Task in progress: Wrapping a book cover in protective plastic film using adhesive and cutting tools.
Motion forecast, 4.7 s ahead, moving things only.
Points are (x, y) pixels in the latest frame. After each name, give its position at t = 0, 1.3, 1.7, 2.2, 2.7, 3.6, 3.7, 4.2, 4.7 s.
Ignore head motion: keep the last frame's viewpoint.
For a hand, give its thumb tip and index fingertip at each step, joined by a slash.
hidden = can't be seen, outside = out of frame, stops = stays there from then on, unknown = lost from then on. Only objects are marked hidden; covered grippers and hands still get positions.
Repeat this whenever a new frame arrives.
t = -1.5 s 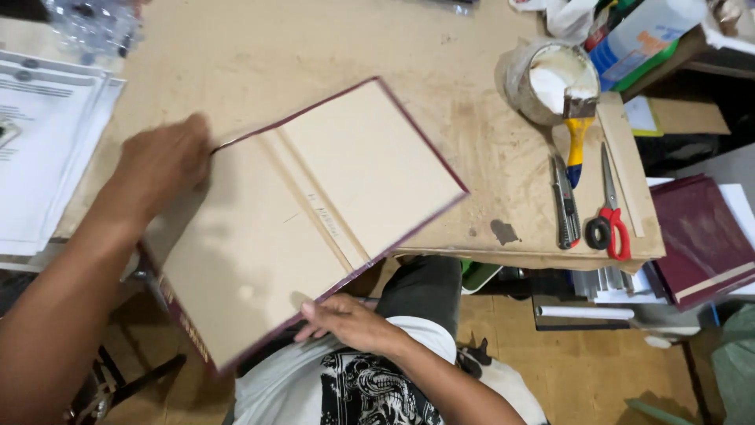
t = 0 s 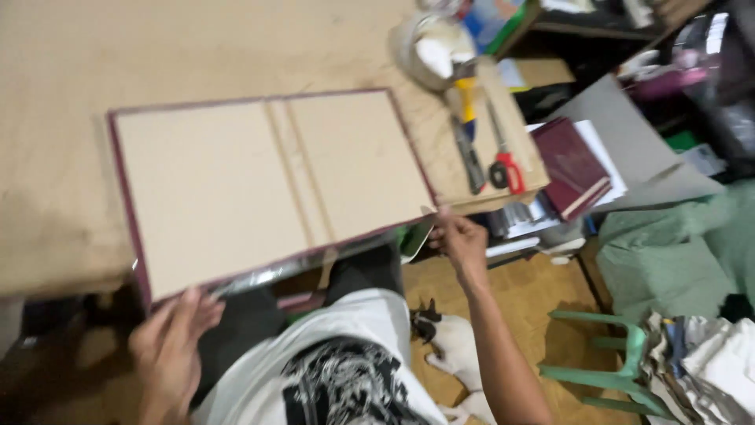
red and black scissors: (503, 156) (328, 345) (255, 348) (294, 343) (455, 273) (464, 310) (463, 307) (445, 303) (449, 291)
left hand: (192, 293)/(201, 290) (170, 302)/(184, 304) (173, 306)/(186, 310) (158, 318)/(173, 327) (267, 291)/(285, 286) (309, 300)/(315, 306) (345, 284)/(356, 287) (409, 234)/(405, 258) (421, 247)/(409, 273)
right hand: (447, 209)/(438, 229) (367, 355)/(367, 366) (298, 356)/(298, 366) (329, 362)/(334, 363) (458, 299)/(457, 280) (459, 333)/(429, 344) (456, 336)/(428, 342) (433, 337)/(409, 345) (433, 322)/(408, 332)

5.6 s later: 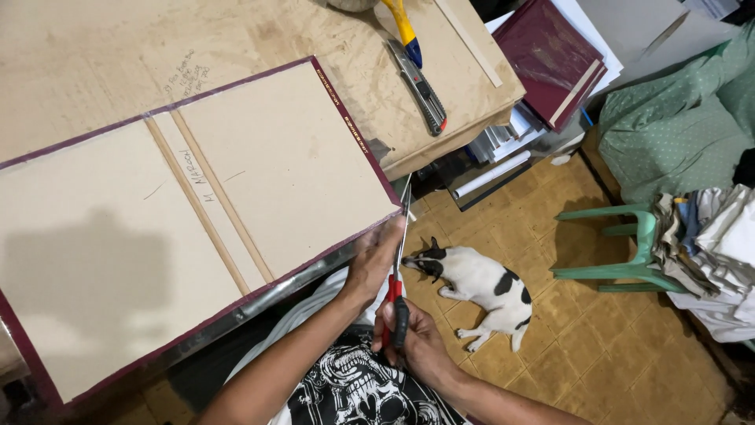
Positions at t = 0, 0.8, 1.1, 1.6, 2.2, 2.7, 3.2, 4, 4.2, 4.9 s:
red and black scissors: (398, 283) (493, 237) (477, 89) (451, 74) (448, 82) stops
left hand: (402, 222)/(402, 234) (421, 258)/(419, 269) (375, 297)/(394, 293) (280, 306)/(291, 315) (198, 315)/(266, 282) (225, 333)/(262, 257) (280, 364)/(287, 345) (290, 348)/(305, 325) (296, 363)/(309, 348) (286, 339)/(301, 318)
right hand: (387, 310)/(378, 327) (483, 265)/(492, 264) (488, 119)/(495, 122) (460, 94)/(478, 72) (262, 341)/(228, 319) (277, 264)/(263, 272) (314, 317)/(300, 302) (312, 325)/(299, 309) (322, 337)/(303, 316) (308, 328)/(293, 320)

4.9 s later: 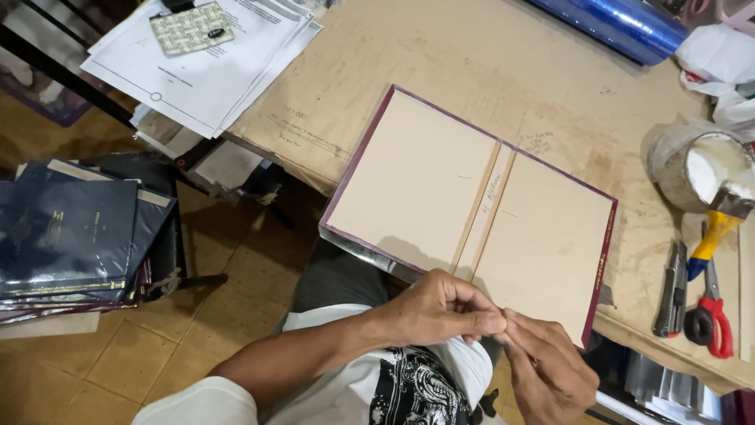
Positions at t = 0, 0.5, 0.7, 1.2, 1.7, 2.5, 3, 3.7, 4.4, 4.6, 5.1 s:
maroon book cover with beige lining: (485, 209) (485, 209) (485, 209) (485, 209) (479, 211) (505, 171) (508, 175) (504, 171) (500, 171) stops
yellow and blue paintbrush: (716, 231) (716, 231) (716, 231) (716, 231) (716, 231) (716, 231) (716, 231) (716, 231) (716, 231) (716, 231) outside
left hand: (500, 327)/(506, 326) (387, 100)/(399, 105) (320, 13)/(331, 17) (337, 150)/(312, 165) (341, 181)/(318, 163) (369, 146)/(356, 121) (375, 152)/(356, 128) (370, 146)/(353, 128) (367, 141)/(344, 116) (378, 145)/(379, 101) (516, 240)/(518, 215)
right hand: (501, 337)/(508, 322) (559, 335)/(547, 324) (574, 361)/(565, 346) (630, 364)/(625, 359) (594, 330)/(611, 328) (616, 283)/(633, 278) (619, 280)/(638, 279) (617, 279)/(634, 277) (629, 275)/(644, 269) (735, 246)/(708, 236) outside

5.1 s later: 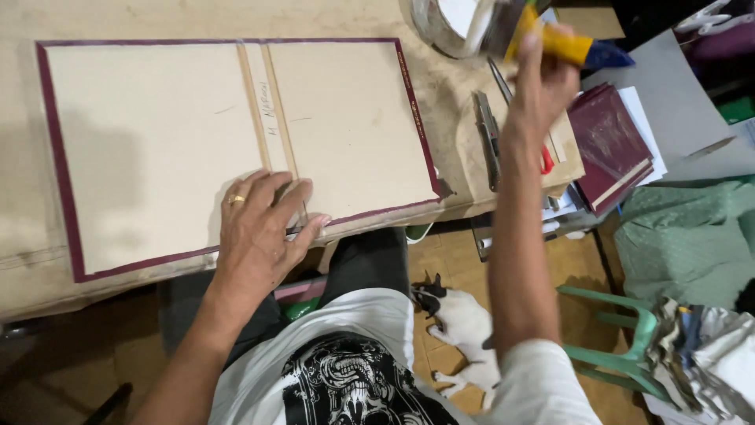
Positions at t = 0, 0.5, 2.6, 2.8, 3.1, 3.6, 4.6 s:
yellow and blue paintbrush: (549, 41) (474, 227) outside outside (519, 5) outside outside
pot of white glue: (454, 21) (454, 21) (471, 9) (458, 21) (454, 25) (463, 16) (461, 16)
left hand: (321, 218)/(308, 189) (336, 221)/(307, 180) outside outside outside outside outside
right hand: (534, 38)/(542, 29) (446, 231)/(456, 218) outside outside (508, 9)/(522, 6) (504, 20)/(511, 8) outside

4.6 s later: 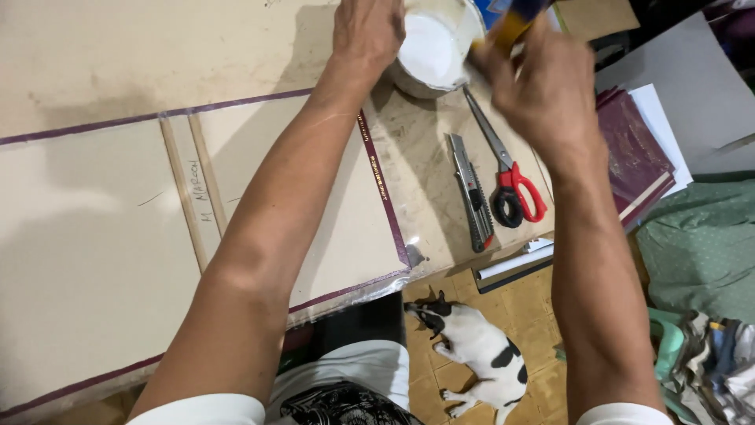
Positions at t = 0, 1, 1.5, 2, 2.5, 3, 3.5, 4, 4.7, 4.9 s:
yellow and blue paintbrush: (507, 31) (459, 24) (517, 47) (556, 158) (458, 332) (400, 411) (431, 306) (447, 316) (414, 322) (373, 403)
left hand: (378, 12)/(383, 21) outside/(392, 2) outside/(386, 19) (388, 18)/(369, 22) (288, 297)/(244, 220) (288, 306)/(245, 226) (284, 306)/(243, 230) (282, 307)/(241, 236) (283, 306)/(243, 234) (263, 296)/(243, 234)
right hand: (477, 50)/(497, 41) (457, 46)/(483, 37) (507, 35)/(508, 39) (551, 153)/(557, 154) (434, 333)/(437, 318) (399, 420)/(391, 423) (412, 311)/(413, 297) (428, 320)/(430, 304) (399, 323)/(390, 324) outside/(356, 418)

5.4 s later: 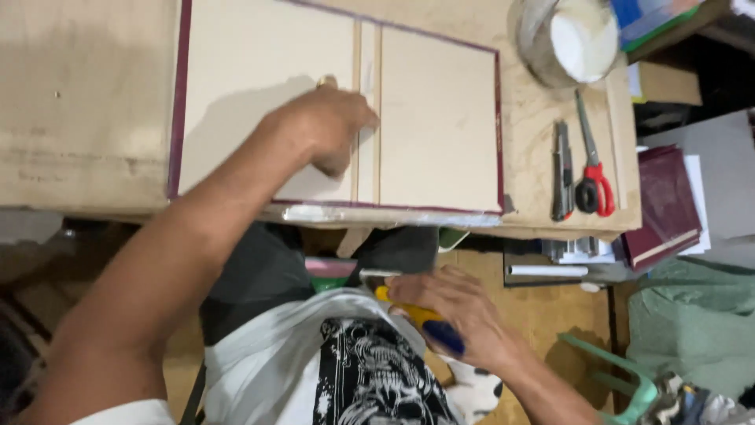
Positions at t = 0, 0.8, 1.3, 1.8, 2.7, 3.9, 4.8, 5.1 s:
yellow and blue paintbrush: (413, 311) (356, 299) (334, 243) (253, 293) (228, 264) (395, 284) (477, 259) (456, 286)
left hand: (326, 165)/(375, 121) (336, 179)/(326, 114) (270, 167)/(272, 113) (265, 171)/(270, 88) (234, 175)/(230, 87) (312, 161)/(236, 51) (391, 166)/(392, 131) (396, 184)/(399, 124)
right hand: (412, 322)/(396, 301) (365, 304)/(332, 308) (336, 247)/(325, 251) (251, 284)/(239, 298) (251, 263)/(208, 268) (387, 293)/(394, 314) (449, 248)/(450, 240) (451, 307)/(441, 292)

